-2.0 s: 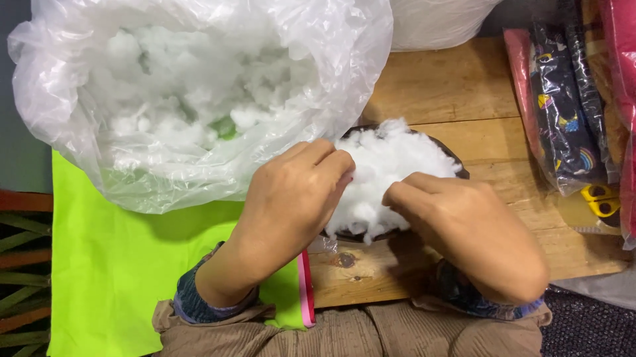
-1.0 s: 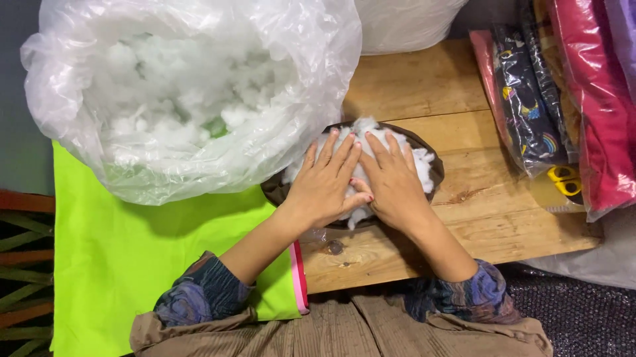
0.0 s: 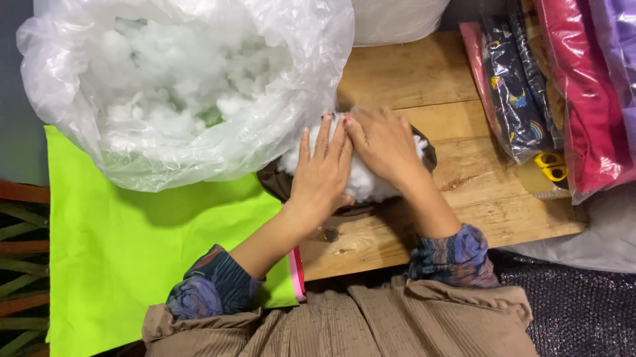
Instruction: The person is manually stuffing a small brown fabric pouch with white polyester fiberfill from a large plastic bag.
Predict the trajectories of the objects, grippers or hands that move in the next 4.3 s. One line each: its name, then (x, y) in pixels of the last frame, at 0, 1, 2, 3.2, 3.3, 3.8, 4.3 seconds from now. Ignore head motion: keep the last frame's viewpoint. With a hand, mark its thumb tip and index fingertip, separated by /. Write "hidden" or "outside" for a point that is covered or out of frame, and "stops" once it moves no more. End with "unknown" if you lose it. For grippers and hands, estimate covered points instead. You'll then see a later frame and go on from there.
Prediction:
tuft of white fiberfill: hidden hidden (202, 82) (303, 117) (307, 120) (298, 115) (322, 119)
left hand: (348, 203)/(350, 131) (345, 197)/(349, 131) (185, 83)/(190, 91) (309, 131)/(296, 115) (313, 136)/(301, 113) (314, 114)/(315, 104) (327, 133)/(324, 85)
right hand: (346, 121)/(345, 120) (359, 134)/(361, 105) (230, 85)/(216, 80) (398, 106)/(383, 86) (374, 119)/(382, 71) (409, 117)/(403, 111) (362, 153)/(352, 155)

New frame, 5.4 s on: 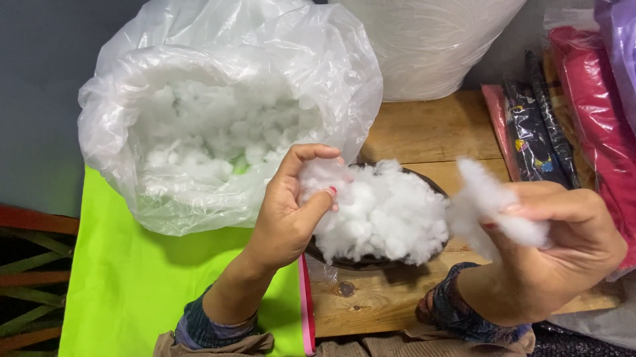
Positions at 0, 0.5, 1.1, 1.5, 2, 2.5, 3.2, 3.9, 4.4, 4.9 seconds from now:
tuft of white fiberfill: (324, 181) (348, 196) (438, 166) (422, 206) (389, 210) (365, 211) (374, 219) (381, 203) (374, 208) (368, 209)
left hand: (329, 193)/(338, 158) (340, 201)/(347, 166) (282, 186)/(303, 190) (389, 249)/(373, 188) (373, 223)/(375, 203) (370, 224)/(370, 207) (354, 225)/(361, 224) (359, 212)/(365, 179) (388, 231)/(383, 193) (373, 219)/(364, 206)
right hand: (490, 209)/(516, 214) (368, 216)/(365, 179) (443, 167)/(447, 168) (413, 204)/(413, 200) (395, 210)/(407, 196) (391, 213)/(384, 199) (382, 224)/(379, 220) (429, 212)/(414, 186) (387, 226)/(382, 178) (404, 220)/(411, 184)

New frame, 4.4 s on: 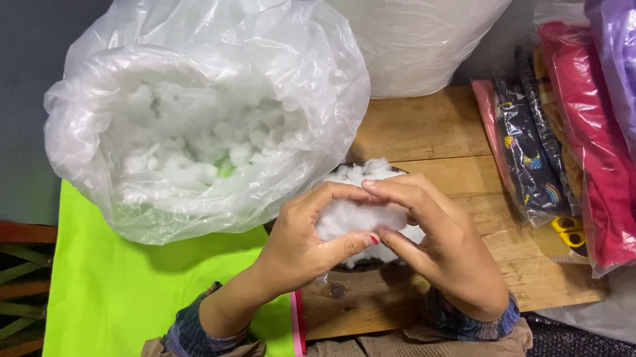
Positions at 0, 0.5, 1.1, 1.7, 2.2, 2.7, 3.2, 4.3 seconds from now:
tuft of white fiberfill: (360, 215) (354, 215) (331, 204) (350, 222) (365, 204) (351, 223) (549, 223) (475, 229)
left hand: (375, 238)/(369, 199) (360, 225)/(350, 212) (337, 199)/(331, 203) (353, 234)/(352, 212) (329, 219)/(342, 178) (346, 233)/(346, 181) (340, 210)/(331, 189) (340, 219)/(332, 192)
right hand: (374, 233)/(368, 185) (391, 225)/(398, 190) (462, 243)/(480, 225) (376, 228)/(367, 213) (422, 210)/(418, 201) (374, 240)/(374, 230) (569, 246)/(569, 234) (476, 244)/(477, 222)

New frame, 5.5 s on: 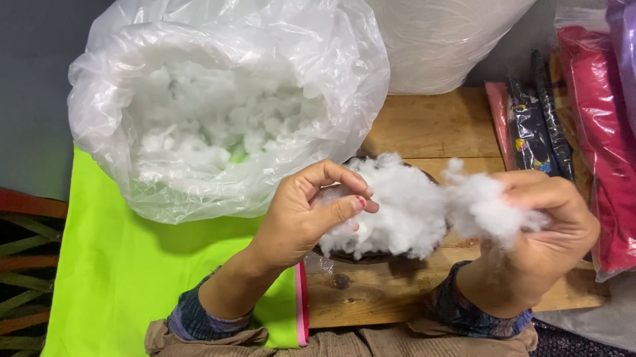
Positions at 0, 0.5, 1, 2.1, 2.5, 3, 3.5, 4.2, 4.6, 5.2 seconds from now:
tuft of white fiberfill: (487, 206) (404, 216) (463, 236) (442, 232) (399, 226) (386, 221) (377, 211) hidden hidden hidden
left hand: (363, 202)/(359, 195) (379, 214)/(381, 203) (361, 204)/(360, 171) (362, 202)/(354, 171) (374, 219)/(377, 204) (361, 221)/(380, 214) (376, 217)/(387, 202) (383, 257)/(369, 191) (374, 258)/(371, 196) (392, 252)/(389, 179)
right hand: (487, 215)/(506, 201) (412, 226)/(419, 214) (488, 247)/(500, 192) (437, 237)/(430, 218) (405, 230)/(396, 220) (400, 236)/(395, 202) (375, 214)/(376, 195) (368, 209)/(372, 199) (375, 198)/(383, 170) (373, 212)/(376, 182)

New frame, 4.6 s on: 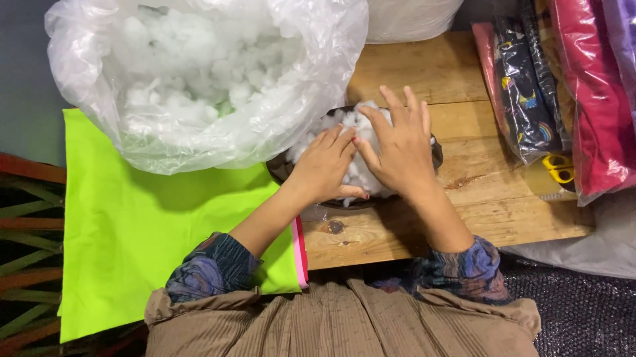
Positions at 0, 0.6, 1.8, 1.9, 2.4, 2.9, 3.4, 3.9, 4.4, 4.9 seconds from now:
small brown fabric pouch: (354, 157) (354, 157) (354, 157) (352, 159) (361, 165) (367, 159) (363, 166) (362, 166) (359, 151) (362, 155)
left hand: (362, 200)/(356, 141) (379, 191)/(371, 120) (366, 169)/(372, 151) (366, 169)/(372, 150) (378, 159)/(379, 138) (277, 176)/(271, 160) (252, 172)/(251, 159) (376, 166)/(378, 134) (356, 152)/(363, 121) (348, 143)/(354, 112)
right hand: (357, 138)/(363, 108) (362, 161)/(362, 131) (433, 153)/(434, 143) (429, 152)/(431, 145) (474, 138)/(474, 128) (297, 184)/(297, 160) (326, 176)/(319, 159) (380, 159)/(378, 136) (415, 128)/(399, 114) (365, 132)/(364, 113)

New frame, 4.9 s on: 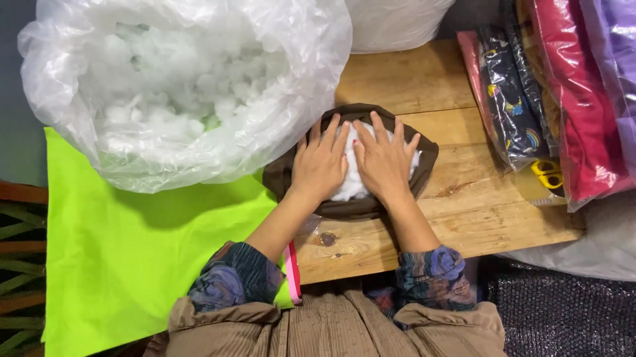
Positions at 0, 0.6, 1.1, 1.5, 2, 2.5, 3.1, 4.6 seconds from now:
tuft of white fiberfill: hidden hidden (222, 98) (196, 67) (144, 84) (225, 106) (276, 103) (306, 118)
left hand: (341, 155)/(346, 124) (285, 124)/(276, 88) (206, 125)/(217, 121) (172, 89)/(162, 60) (148, 83)/(131, 60) (215, 100)/(209, 72) (289, 125)/(270, 97) (316, 136)/(294, 112)
right hand: (357, 144)/(356, 124) (306, 152)/(298, 115) (250, 113)/(248, 118) (217, 94)/(193, 67) (231, 77)/(230, 45) (294, 143)/(296, 102) (374, 153)/(372, 145) (408, 155)/(412, 153)

